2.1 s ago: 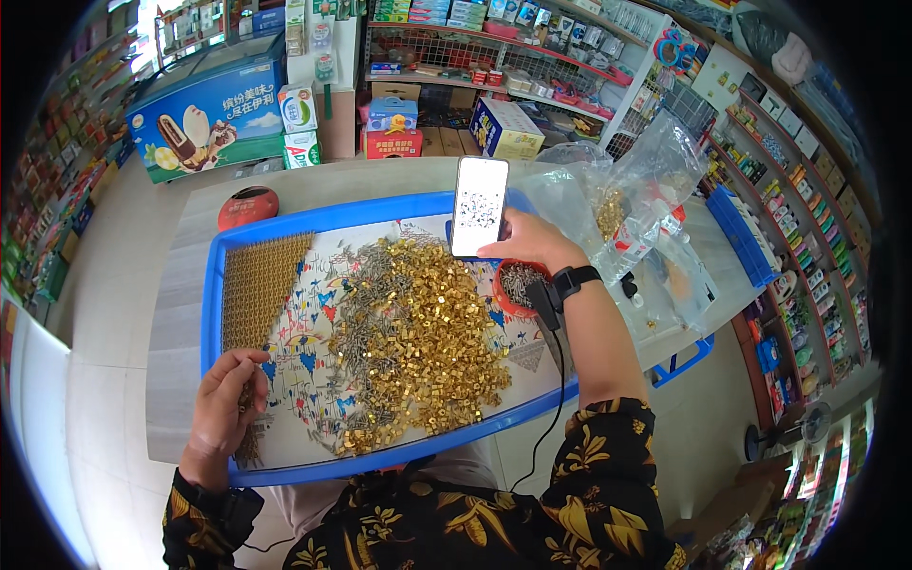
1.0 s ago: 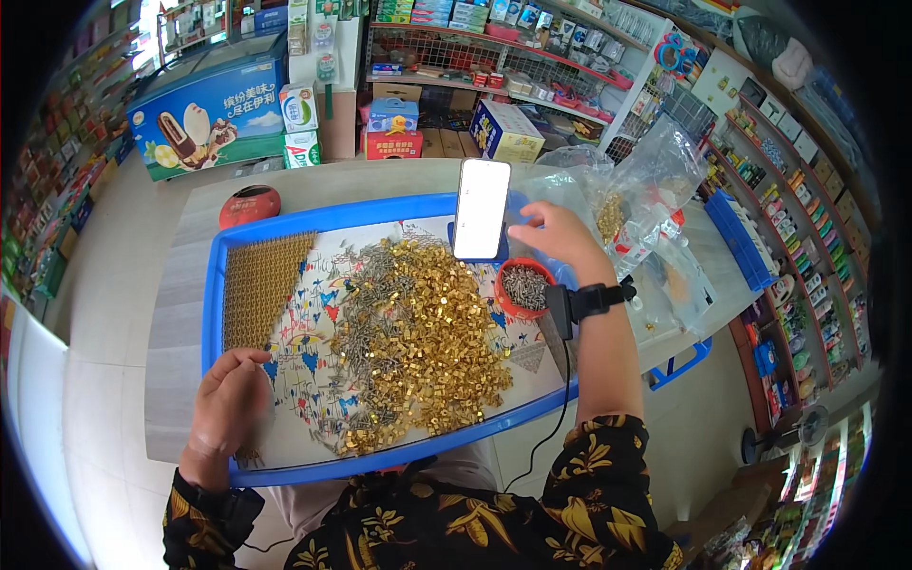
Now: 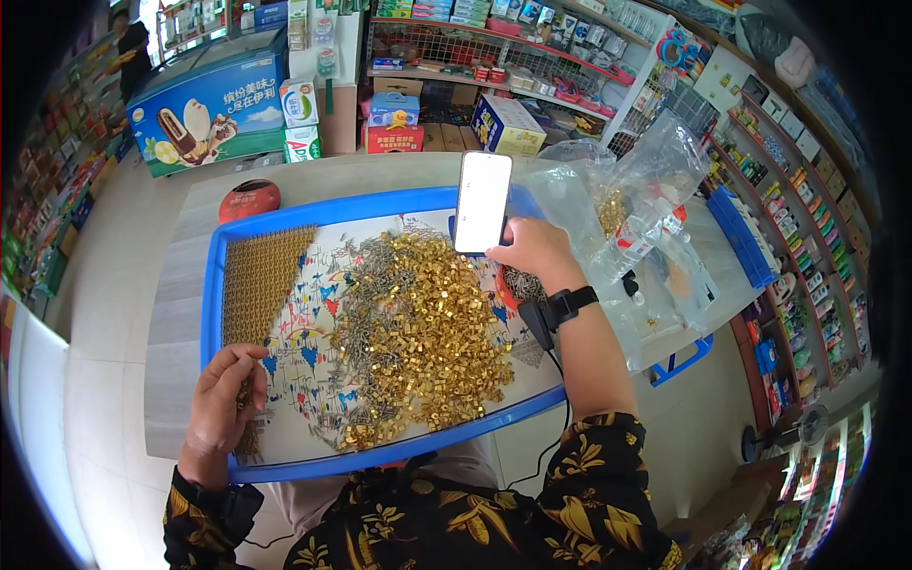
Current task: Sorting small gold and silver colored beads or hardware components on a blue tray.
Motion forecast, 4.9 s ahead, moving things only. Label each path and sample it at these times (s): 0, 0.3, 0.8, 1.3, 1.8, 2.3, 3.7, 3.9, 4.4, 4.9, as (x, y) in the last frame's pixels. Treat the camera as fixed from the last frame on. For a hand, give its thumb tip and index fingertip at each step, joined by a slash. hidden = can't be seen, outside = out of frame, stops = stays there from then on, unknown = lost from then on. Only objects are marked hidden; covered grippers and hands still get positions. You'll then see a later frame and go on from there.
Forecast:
right hand: (492, 254)/(513, 241) (491, 248)/(501, 241) (506, 233)/(523, 231) (514, 219)/(523, 221) (511, 213)/(518, 216) (518, 214)/(522, 214) (495, 229)/(497, 197) stops

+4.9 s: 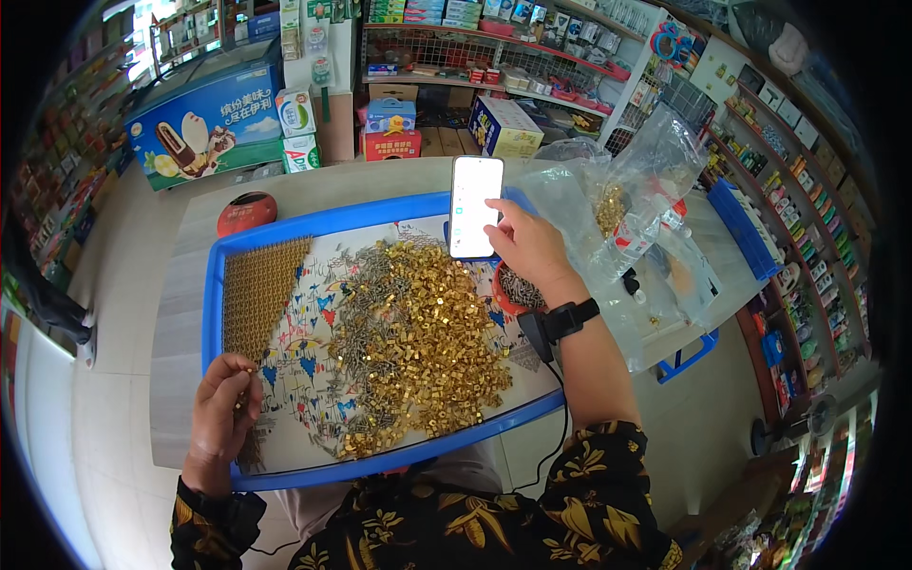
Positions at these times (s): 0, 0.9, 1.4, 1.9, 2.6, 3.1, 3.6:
right hand: (491, 231)/(492, 207) (491, 232)/(493, 207) (489, 232)/(491, 193) (493, 228)/(501, 189) (496, 227)/(502, 195) (497, 227)/(501, 200) (496, 226)/(500, 203)

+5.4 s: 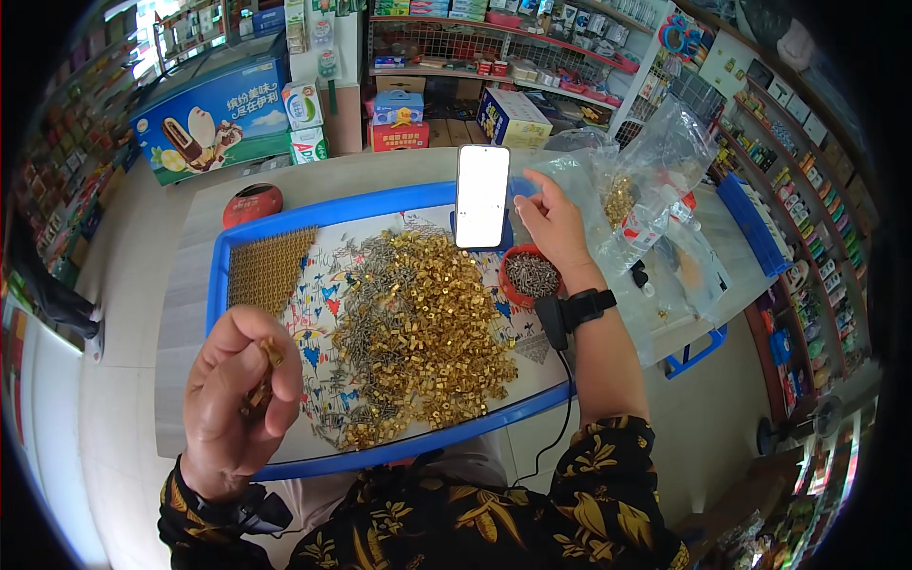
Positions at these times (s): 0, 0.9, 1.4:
handful of small gold metal pieces: (258, 392) (262, 350) (266, 346)
left hand: (251, 340)/(270, 342) (256, 305)/(267, 299) (266, 301)/(274, 303)
right hand: (521, 202)/(527, 177) (531, 186)/(531, 166) (400, 220)/(386, 206)

